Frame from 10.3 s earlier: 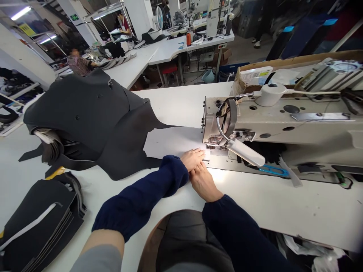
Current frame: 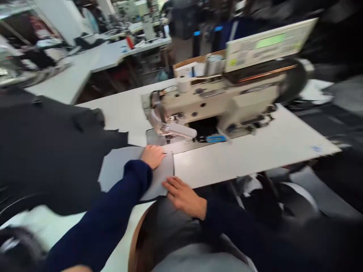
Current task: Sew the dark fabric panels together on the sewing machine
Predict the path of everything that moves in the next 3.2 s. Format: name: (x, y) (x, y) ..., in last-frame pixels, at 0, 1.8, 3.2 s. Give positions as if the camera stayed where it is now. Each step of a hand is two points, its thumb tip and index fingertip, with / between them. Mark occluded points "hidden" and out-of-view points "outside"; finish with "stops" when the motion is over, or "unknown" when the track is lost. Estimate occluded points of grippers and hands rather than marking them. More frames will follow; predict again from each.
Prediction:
large dark fabric panel: (54, 151) (29, 147) (31, 148)
small grey-backed fabric panel: (133, 170) (135, 152) (136, 146)
right hand: (167, 199)/(167, 195) (169, 166)/(164, 172) (150, 180)/(150, 167)

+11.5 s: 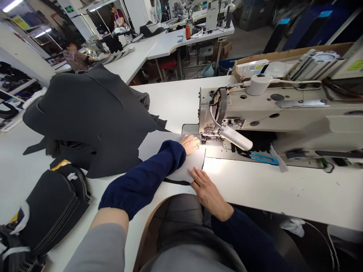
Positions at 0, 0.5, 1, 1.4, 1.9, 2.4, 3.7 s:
small grey-backed fabric panel: (171, 155) (173, 146) (172, 144) (174, 145) (174, 145) (175, 139) (172, 129)
left hand: (198, 147)/(196, 147) (200, 138)/(198, 137) (201, 151)/(201, 143) (192, 173)/(198, 162) (191, 164)/(200, 159) (196, 155)/(202, 150) (200, 139)/(201, 139)
right hand: (198, 185)/(192, 186) (202, 170)/(194, 171) (203, 171)/(195, 172) (196, 177)/(193, 172) (182, 183)/(186, 169) (183, 172)/(185, 163) (191, 151)/(190, 146)

